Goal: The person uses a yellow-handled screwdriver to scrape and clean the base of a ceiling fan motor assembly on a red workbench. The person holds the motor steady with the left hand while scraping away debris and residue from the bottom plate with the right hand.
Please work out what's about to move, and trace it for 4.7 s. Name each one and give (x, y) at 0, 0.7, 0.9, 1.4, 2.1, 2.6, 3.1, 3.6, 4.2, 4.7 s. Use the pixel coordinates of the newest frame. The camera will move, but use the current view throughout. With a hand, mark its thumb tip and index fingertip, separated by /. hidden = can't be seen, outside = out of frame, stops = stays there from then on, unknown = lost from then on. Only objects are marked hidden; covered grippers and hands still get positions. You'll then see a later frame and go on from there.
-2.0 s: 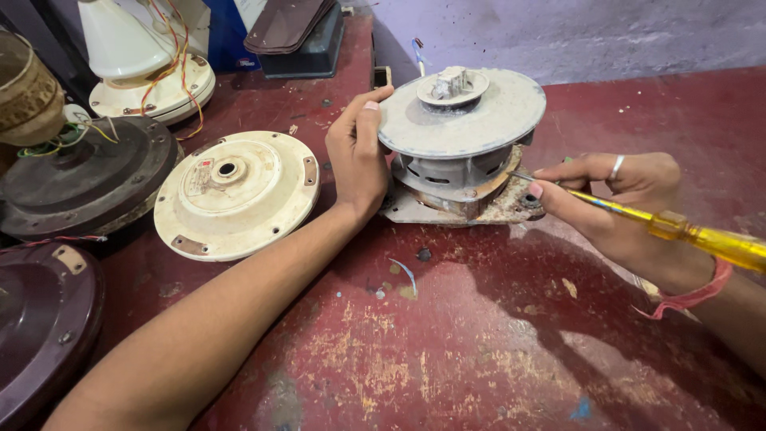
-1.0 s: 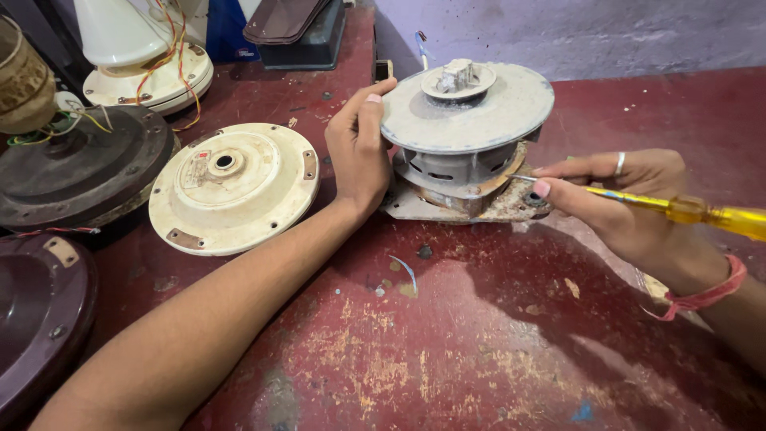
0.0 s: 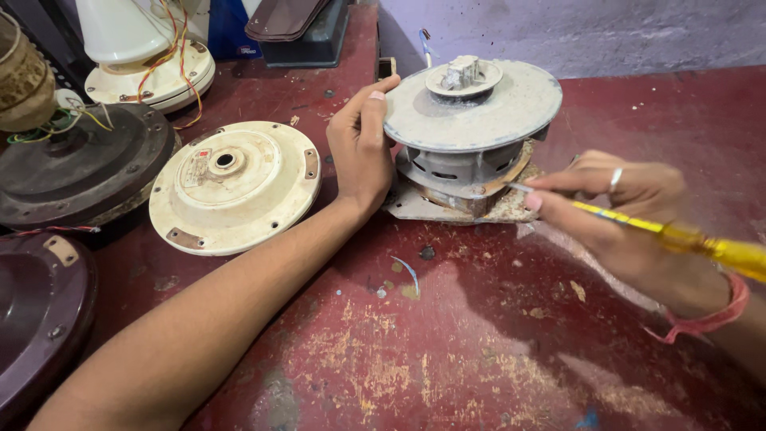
yellow-handled screwdriver: (679, 237) (699, 209) (702, 200) (692, 208) (663, 231) (656, 236) (662, 231) (674, 239) (674, 242) (671, 249)
right hand: (538, 199)/(533, 187) (558, 178)/(557, 173) (554, 171)/(551, 168) (557, 171)/(552, 164) (548, 168)/(553, 160) (552, 171)/(555, 170) (551, 170)/(558, 169) (546, 176)/(551, 174) (543, 179)/(545, 178) (546, 184)/(546, 179)

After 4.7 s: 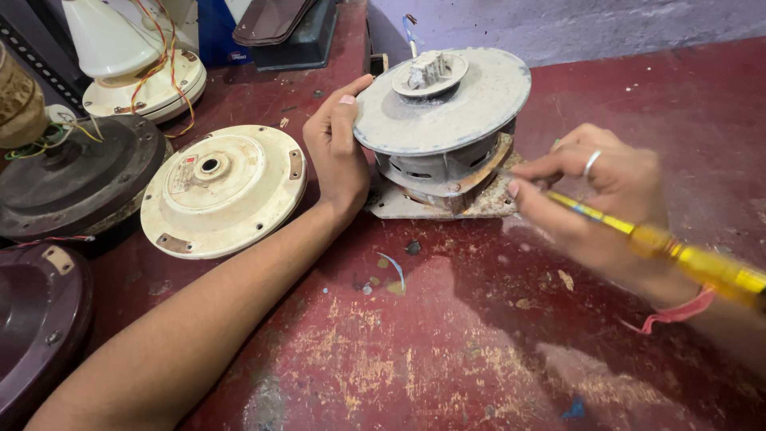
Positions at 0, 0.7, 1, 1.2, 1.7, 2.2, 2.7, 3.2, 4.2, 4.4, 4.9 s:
yellow-handled screwdriver: (649, 239) (610, 281) (617, 276) (639, 248) (663, 217) (667, 213) (671, 199) (662, 217) (658, 224) (669, 200) (672, 193)
right hand: (522, 179)/(522, 173) (507, 204)/(513, 191) (503, 208)/(505, 191) (514, 190)/(516, 174) (519, 187)/(519, 180) (523, 183)/(524, 175) (521, 171)/(519, 165) (527, 173)/(527, 168) (523, 186)/(521, 181) (528, 153)/(530, 152) (534, 153)/(536, 156)

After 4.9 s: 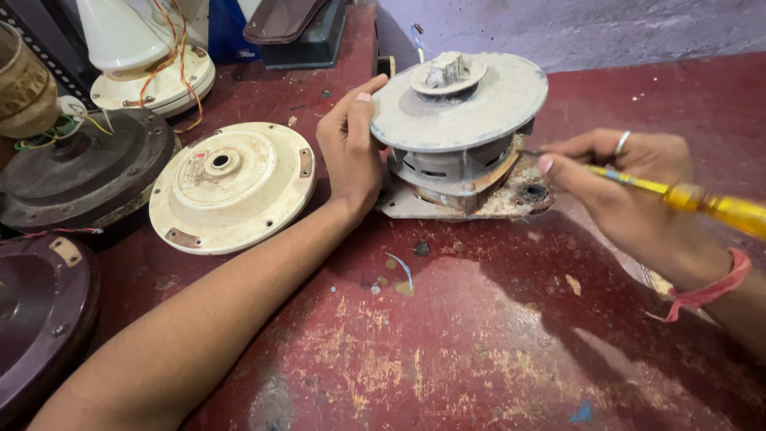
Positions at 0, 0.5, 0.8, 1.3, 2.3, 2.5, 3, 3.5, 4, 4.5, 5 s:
yellow-handled screwdriver: (685, 198) (681, 209) (733, 208) (735, 211) (705, 220) (699, 215) (696, 222) (673, 222) (679, 246) (665, 241) (664, 222)
left hand: (361, 98)/(384, 80) (372, 83)/(395, 72) (368, 78)/(385, 64) (502, 275)/(503, 268) (425, 64)/(390, 34) (439, 60)/(404, 29) (426, 61)/(396, 13) (451, 106)/(442, 54) (431, 110)/(443, 53) (424, 106)/(440, 54) (416, 83)/(438, 55)
right hand: (547, 156)/(548, 159) (544, 167)/(543, 163) (590, 139)/(582, 142) (605, 137)/(600, 141) (586, 149)/(594, 150) (578, 149)/(587, 153) (577, 153)/(589, 157) (550, 171)/(556, 159) (550, 180)/(554, 173) (538, 180)/(541, 173) (529, 181)/(528, 179)

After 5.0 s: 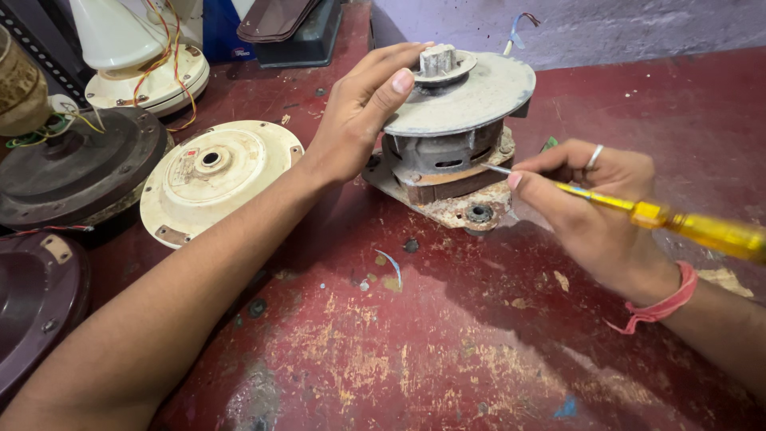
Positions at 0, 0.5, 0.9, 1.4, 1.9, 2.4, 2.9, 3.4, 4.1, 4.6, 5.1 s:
yellow-handled screwdriver: (649, 215) (666, 168) (656, 169) (665, 159) (670, 162) (677, 150) (658, 171) (662, 161) (659, 157) (653, 170) (651, 167)
right hand: (517, 175)/(517, 174) (533, 161)/(532, 164) (525, 169)/(525, 166) (536, 164)/(533, 163) (544, 157)/(541, 156) (537, 157)/(534, 155) (533, 167)/(530, 163) (525, 166)/(521, 166) (527, 162)/(522, 160) (524, 167)/(519, 164) (522, 172)/(517, 166)

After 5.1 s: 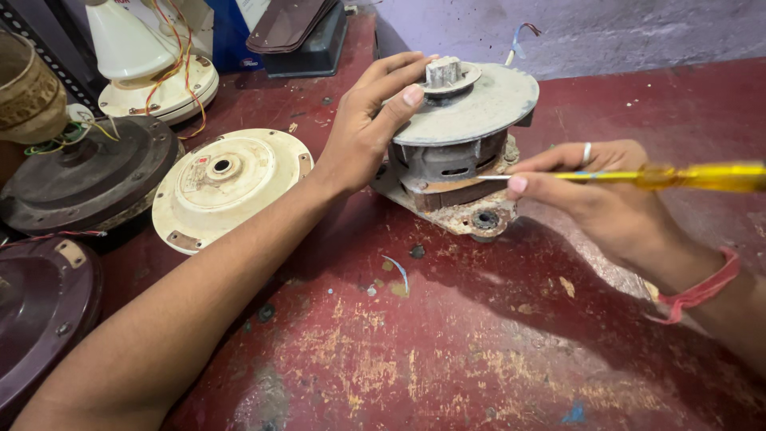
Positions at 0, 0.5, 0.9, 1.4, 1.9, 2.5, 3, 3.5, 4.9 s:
yellow-handled screwdriver: (655, 177) (673, 165) (661, 178) (662, 171) (676, 158) (664, 163) (677, 159) (659, 179) (684, 158)
left hand: (415, 92)/(432, 60) (417, 93)/(432, 61) (422, 95)/(432, 60) (423, 94)/(436, 60) (439, 115)/(436, 59) (434, 112)/(434, 61) (436, 111)/(434, 61) (433, 112)/(436, 62) (431, 113)/(431, 64)
right hand: (527, 181)/(521, 176) (532, 178)/(529, 171) (522, 183)/(521, 175) (529, 187)/(527, 183) (538, 166)/(532, 160) (536, 174)/(530, 170) (539, 167)/(531, 162) (535, 174)/(526, 168) (552, 159)/(546, 157)

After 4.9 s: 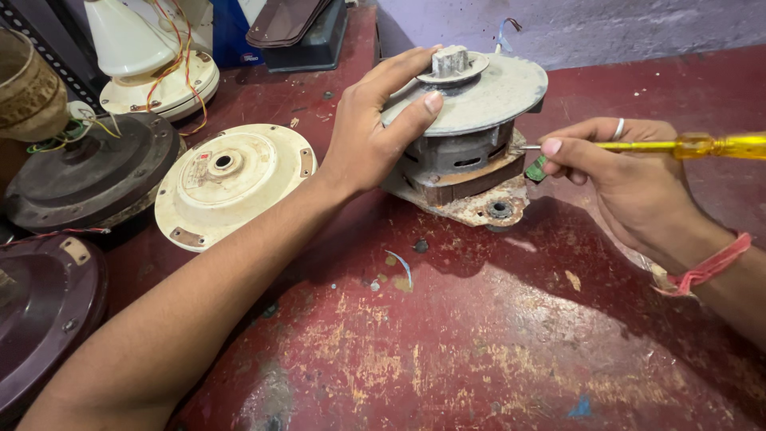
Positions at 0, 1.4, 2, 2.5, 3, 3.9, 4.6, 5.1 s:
yellow-handled screwdriver: (692, 146) (651, 232) (664, 216) (649, 233) (661, 217) (646, 234) (644, 237) (653, 230)
right hand: (555, 150)/(550, 148) (530, 169)/(535, 167) (536, 168)/(536, 174) (527, 173)/(531, 177) (535, 169)/(536, 173) (532, 166)/(531, 169) (528, 173)/(532, 177) (535, 171)/(534, 176)

